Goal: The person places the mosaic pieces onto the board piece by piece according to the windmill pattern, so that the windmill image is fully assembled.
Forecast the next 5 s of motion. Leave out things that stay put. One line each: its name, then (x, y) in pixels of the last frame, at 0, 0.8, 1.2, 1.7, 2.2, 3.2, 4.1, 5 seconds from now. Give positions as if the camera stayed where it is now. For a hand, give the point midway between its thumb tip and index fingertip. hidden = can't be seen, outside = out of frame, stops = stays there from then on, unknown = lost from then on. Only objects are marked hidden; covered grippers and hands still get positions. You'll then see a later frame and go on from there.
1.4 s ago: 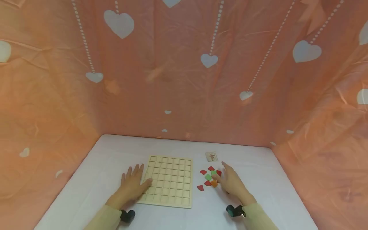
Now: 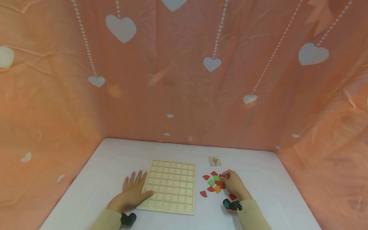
red quarter-circle mosaic piece: (222, 176) (223, 177) (225, 176) (219, 168) (189, 168) (173, 171) stops
right hand: (218, 178) (220, 177) (223, 173) (214, 168) (185, 168) (169, 170) (177, 172) (221, 182)

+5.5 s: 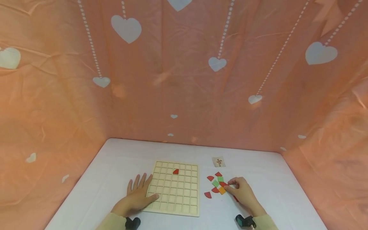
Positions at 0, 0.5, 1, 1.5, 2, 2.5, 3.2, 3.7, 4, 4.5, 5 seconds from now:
red quarter-circle mosaic piece: (227, 187) (227, 186) (228, 185) (229, 184) (217, 173) (188, 172) (176, 176) stops
right hand: (224, 186) (224, 187) (226, 188) (226, 186) (213, 175) (183, 174) (173, 177) (173, 177) (178, 176) (203, 184) (205, 192)

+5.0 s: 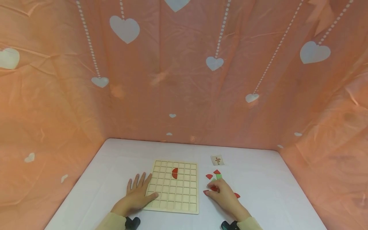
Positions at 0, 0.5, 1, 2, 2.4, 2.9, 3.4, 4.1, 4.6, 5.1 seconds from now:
red quarter-circle mosaic piece: (206, 192) (206, 191) (207, 191) (200, 175) (186, 172) (180, 177) stops
right hand: (204, 190) (204, 192) (204, 193) (196, 175) (183, 173) (179, 175) (179, 175) (212, 176) (219, 183) (219, 183)

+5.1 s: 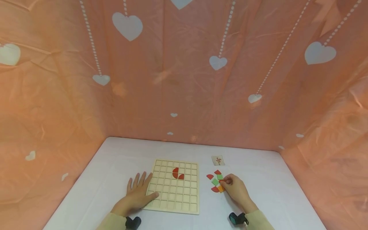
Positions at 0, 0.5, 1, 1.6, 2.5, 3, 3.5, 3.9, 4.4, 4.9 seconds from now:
red quarter-circle mosaic piece: (222, 181) (222, 182) (225, 184) (212, 174) (187, 176) stops
right hand: (220, 183) (221, 183) (224, 184) (208, 174) (184, 177) (184, 178) (186, 180) (197, 182) (211, 188) (211, 188)

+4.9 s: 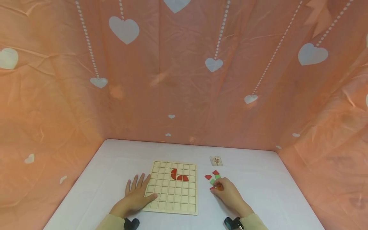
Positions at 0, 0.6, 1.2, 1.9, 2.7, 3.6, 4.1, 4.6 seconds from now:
red quarter-circle mosaic piece: (212, 188) (210, 187) (209, 185) (177, 175) (166, 181) stops
right hand: (210, 189) (206, 188) (205, 189) (174, 177) (162, 183) (163, 182) (191, 169) (213, 172)

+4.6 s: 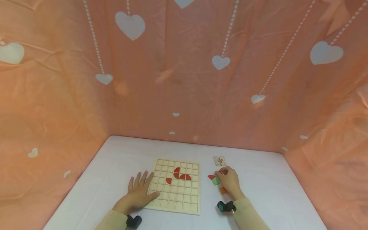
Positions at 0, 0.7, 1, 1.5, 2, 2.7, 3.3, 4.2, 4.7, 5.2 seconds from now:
red quarter-circle mosaic piece: (220, 172) (220, 171) (220, 172) (221, 171) (217, 169) (180, 180) (173, 182) stops
right hand: (216, 172) (216, 173) (216, 172) (217, 173) (215, 170) (177, 180) (171, 183) (170, 184) (170, 181) (174, 180)

